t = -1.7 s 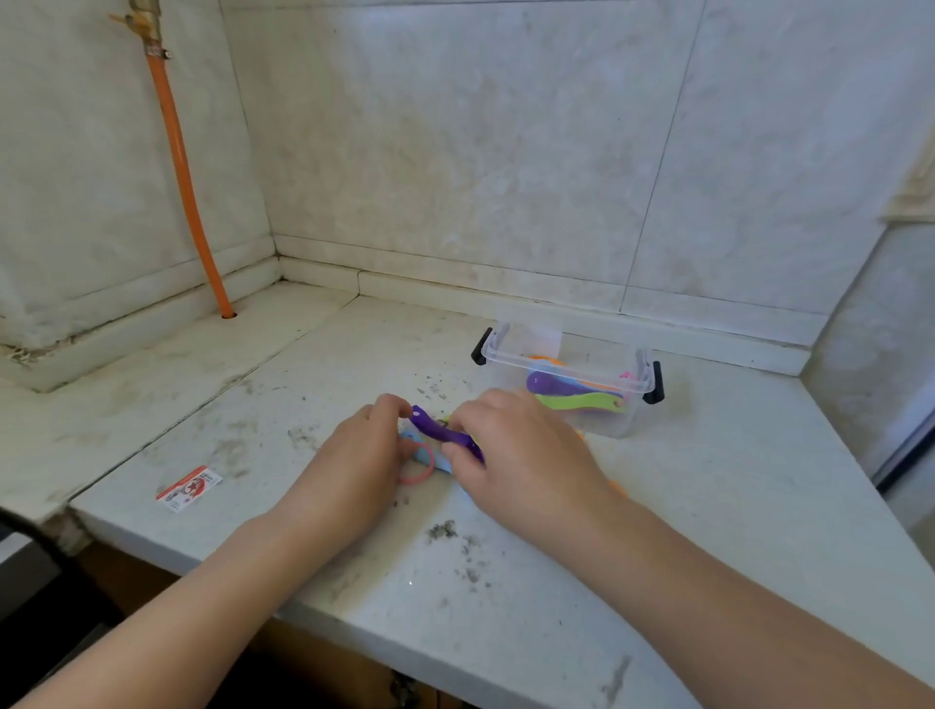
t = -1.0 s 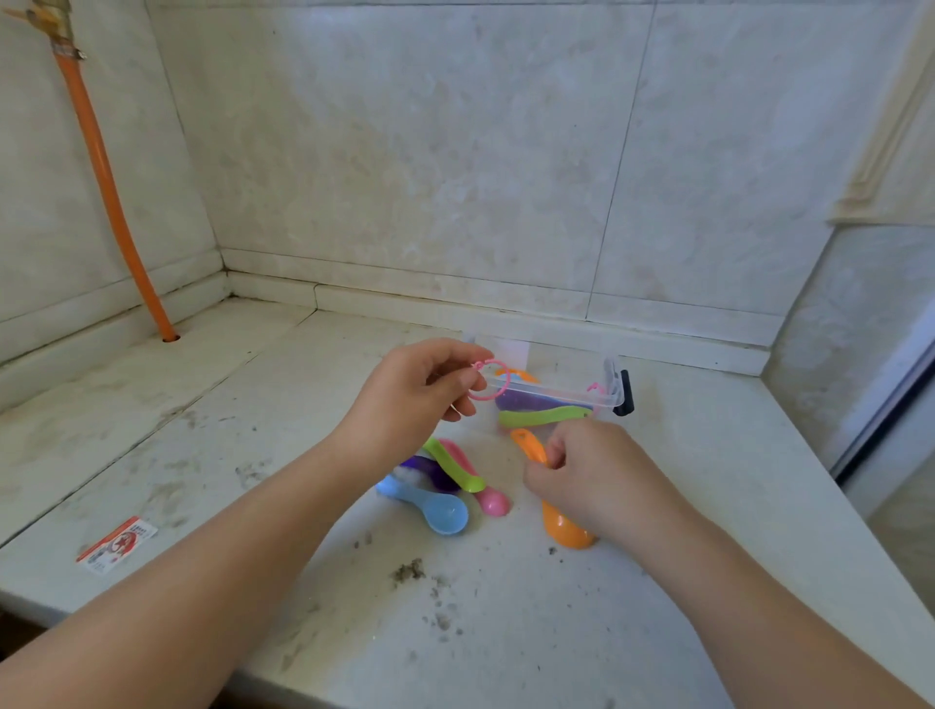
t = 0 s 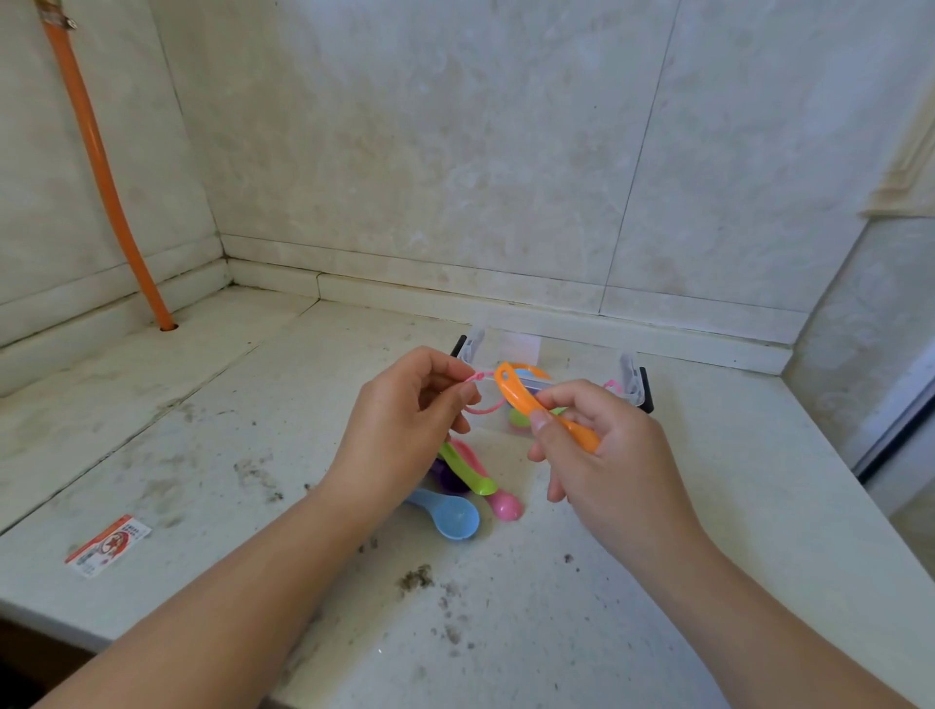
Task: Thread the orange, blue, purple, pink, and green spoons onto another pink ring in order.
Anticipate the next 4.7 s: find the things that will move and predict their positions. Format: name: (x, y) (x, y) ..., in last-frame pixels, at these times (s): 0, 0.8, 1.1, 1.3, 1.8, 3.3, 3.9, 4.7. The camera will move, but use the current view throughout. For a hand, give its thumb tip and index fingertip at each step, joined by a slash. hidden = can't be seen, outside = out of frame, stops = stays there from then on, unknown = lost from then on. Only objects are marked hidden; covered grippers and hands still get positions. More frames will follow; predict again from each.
pink plastic ring: (482, 392) (477, 389) (474, 391) (474, 394) (474, 397) (471, 408) (449, 372) (464, 377)
left hand: (465, 385)/(472, 381) (454, 373)/(459, 374) (456, 374)/(460, 375) (461, 378)/(464, 380) (456, 384)/(464, 386) (455, 386)/(465, 389) (420, 355)/(431, 357) (432, 363)/(445, 363)

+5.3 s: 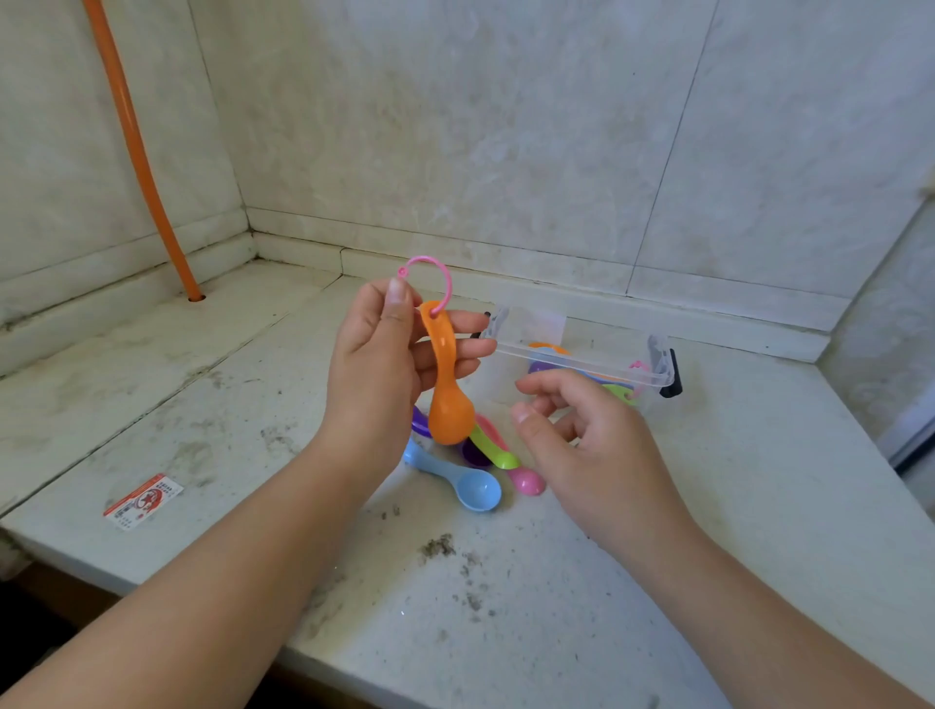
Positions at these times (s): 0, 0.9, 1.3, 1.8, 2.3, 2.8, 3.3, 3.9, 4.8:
pink plastic ring: (427, 284) (427, 299) (483, 336) (482, 344) (480, 349) (478, 354) (482, 361) (448, 304) (375, 281)
orange measuring spoon: (446, 377) (417, 347) (458, 373) (461, 371) (456, 373) (456, 371) (446, 380) (433, 392) (404, 387)
blue measuring spoon: (456, 477) (492, 402) (552, 370) (551, 353) (559, 359) (542, 372) (540, 375) (511, 365) (411, 371)
left hand: (395, 280)/(425, 309) (395, 292)/(416, 317) (456, 320)/(463, 343) (466, 326)/(474, 342) (459, 327)/(471, 344) (456, 332)/(469, 349) (464, 336)/(473, 355) (422, 301)/(444, 320) (376, 288)/(394, 280)
right hand: (519, 408)/(515, 391) (504, 421)/(510, 442) (570, 381)/(548, 404) (569, 386)/(551, 373) (562, 392)/(561, 358) (546, 405)/(539, 363) (550, 410)/(536, 366) (516, 402)/(525, 397) (520, 421)/(510, 400)

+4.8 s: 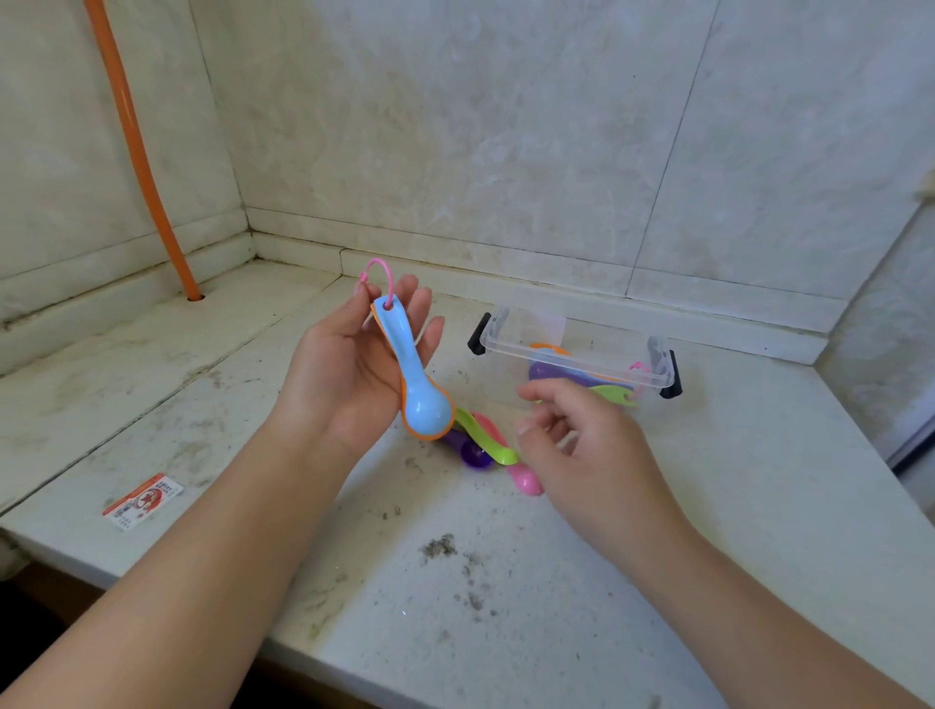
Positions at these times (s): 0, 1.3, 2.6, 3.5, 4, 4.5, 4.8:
pink plastic ring: (377, 281) (442, 333) (479, 351) (474, 351) (464, 342) (467, 338) (469, 335)
orange measuring spoon: (405, 387) (413, 420) (438, 415) (438, 417) (454, 397) stops
blue measuring spoon: (412, 371) (434, 418) (453, 425) (451, 431) (455, 423) stops
purple measuring spoon: (466, 446) (506, 409) (542, 358) (531, 368) stops
left hand: (377, 288)/(396, 279) (418, 322)/(434, 338) (456, 333)/(476, 331) (463, 333)/(475, 336) (447, 332)/(469, 337) (453, 337)/(475, 338) (445, 326)/(464, 332)
right hand: (521, 422)/(511, 400) (540, 412)/(542, 430) (579, 370)/(564, 356) (543, 397)/(547, 378) (536, 397)/(543, 383) (535, 397)/(547, 385) (544, 396)/(553, 384)

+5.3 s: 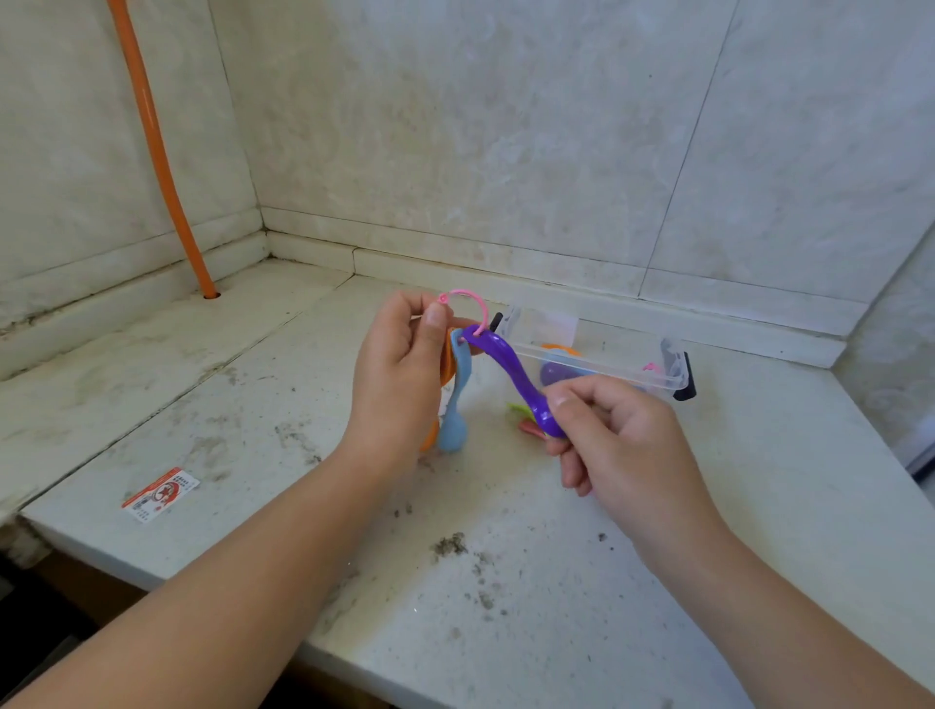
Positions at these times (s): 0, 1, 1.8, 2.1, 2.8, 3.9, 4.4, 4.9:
pink plastic ring: (463, 314) (444, 329) (478, 370) (481, 369) (506, 359) (510, 364) (511, 366) (502, 349)
orange measuring spoon: (441, 387) (444, 423) (436, 455) (436, 450) (454, 437) (453, 439) (452, 439) (460, 413)
blue measuring spoon: (457, 393) (456, 409) (456, 453) (455, 450) (476, 439) (475, 448) (472, 451) (461, 439)
purple measuring spoon: (519, 376) (463, 408) (471, 450) (469, 447) (494, 439) (495, 448) (492, 450) (481, 439)
pink measuring spoon: (533, 430) (533, 430) (559, 437) (560, 424) (585, 376) (572, 386) (570, 388) (556, 385)
green measuring spoon: (526, 415) (551, 424) (524, 417) stops
left hand: (429, 309)/(452, 324) (443, 335)/(454, 338) (472, 371)/(486, 375) (472, 366)/(485, 373) (490, 349)/(496, 358) (492, 351)/(500, 361) (488, 353)/(501, 362) (476, 341)/(491, 353)
right hand: (551, 397)/(536, 412) (560, 443)/(580, 471) (580, 424)/(567, 450) (574, 421)/(571, 447) (590, 378)/(587, 391) (574, 391)/(566, 408) (575, 392)/(566, 408) (569, 395)/(560, 413)

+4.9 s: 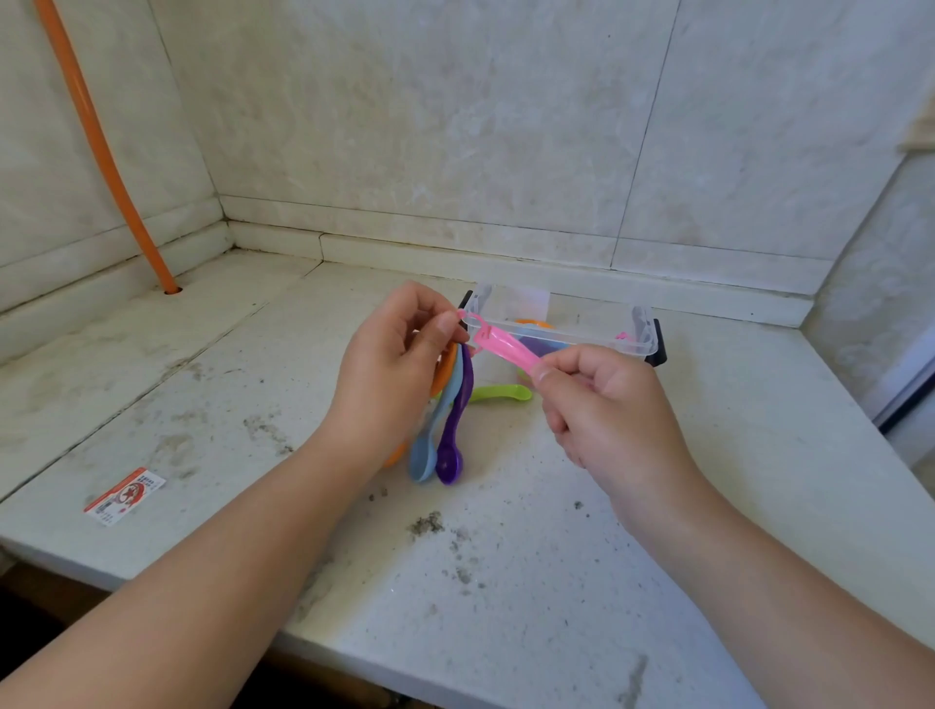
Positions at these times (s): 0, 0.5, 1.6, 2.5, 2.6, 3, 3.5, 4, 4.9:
pink plastic ring: (470, 325) (412, 290) (471, 332) (469, 337) (467, 336) stops
orange measuring spoon: (431, 392) (411, 393) (413, 420) (415, 409) (414, 409) (416, 408) (416, 409) (423, 398) (430, 390)
blue measuring spoon: (434, 418) (432, 385) (426, 423) (422, 418) (421, 418) (423, 415) (422, 417) (417, 420) (430, 418)
purple measuring spoon: (454, 417) (444, 378) (444, 417) (440, 414) (439, 414) (441, 411) (441, 412) (437, 418) (446, 418)
pink measuring spoon: (522, 355) (450, 371) (457, 411) (452, 410) (450, 410) (452, 407) (454, 410) (451, 414) (462, 416)
green measuring spoon: (495, 392) (495, 392) (499, 363) (526, 338) (524, 339) (522, 342) (523, 344) (520, 348) (510, 348)
left hand: (443, 318)/(459, 329) (396, 292)/(419, 289) (449, 322)/(464, 337) (444, 320)/(457, 322) (442, 320)/(454, 321) (444, 321)/(454, 319) (447, 324)/(459, 323) (446, 328)/(460, 335) (442, 321)/(455, 333)
right hand: (540, 367)/(531, 385) (523, 371)/(511, 382) (524, 378)/(503, 381) (553, 349)/(534, 347) (548, 352)/(532, 350) (546, 356)/(530, 351) (550, 359)/(530, 354) (548, 357)/(527, 341) (534, 363)/(517, 339)

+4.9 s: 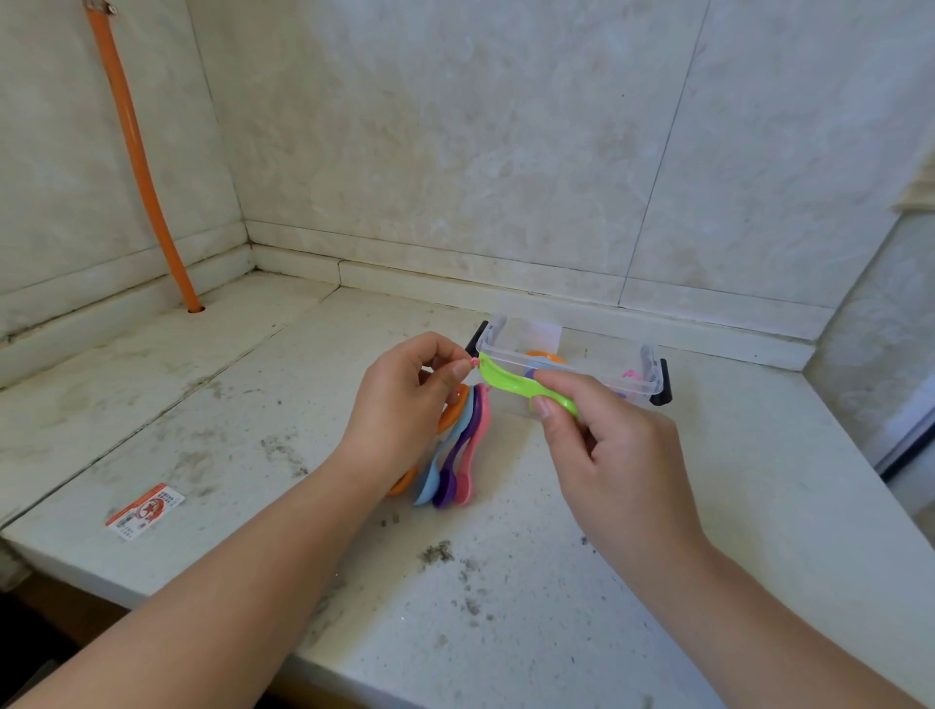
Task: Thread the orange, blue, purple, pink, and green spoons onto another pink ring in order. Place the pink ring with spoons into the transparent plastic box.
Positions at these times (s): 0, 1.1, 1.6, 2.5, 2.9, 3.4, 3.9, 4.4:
pink plastic ring: (476, 370) (472, 370) (472, 367) (470, 344) (536, 349) (631, 268) (594, 339) (630, 376)
orange measuring spoon: (444, 420) (441, 424) (440, 424) (440, 402) (478, 419) (576, 292) (543, 358) (550, 367)
blue measuring spoon: (443, 447) (441, 451) (439, 450) (441, 429) (491, 429) (581, 305) (545, 375) (553, 384)
purple measuring spoon: (459, 447) (457, 450) (457, 450) (460, 426) (505, 425) (583, 315) (557, 376) (561, 392)
pink measuring spoon: (473, 446) (475, 445) (475, 446) (474, 420) (517, 419) (597, 318) (557, 385) (566, 399)
green measuring spoon: (527, 387) (529, 385) (529, 382) (524, 377) (539, 377) (606, 314) (567, 391) (572, 408)
left hand: (459, 354)/(471, 366) (453, 356)/(466, 365) (452, 355)/(469, 365) (440, 334)/(456, 345) (506, 338)/(516, 346) (477, 318)/(490, 309) (499, 358)/(503, 355) (507, 360)/(505, 366)
right hand: (548, 400)/(531, 376) (556, 396)/(537, 375) (565, 391)/(540, 371) (562, 398)/(542, 409) (504, 383)/(510, 373) (616, 272)/(619, 289) (590, 329)/(586, 326) (621, 372)/(613, 353)

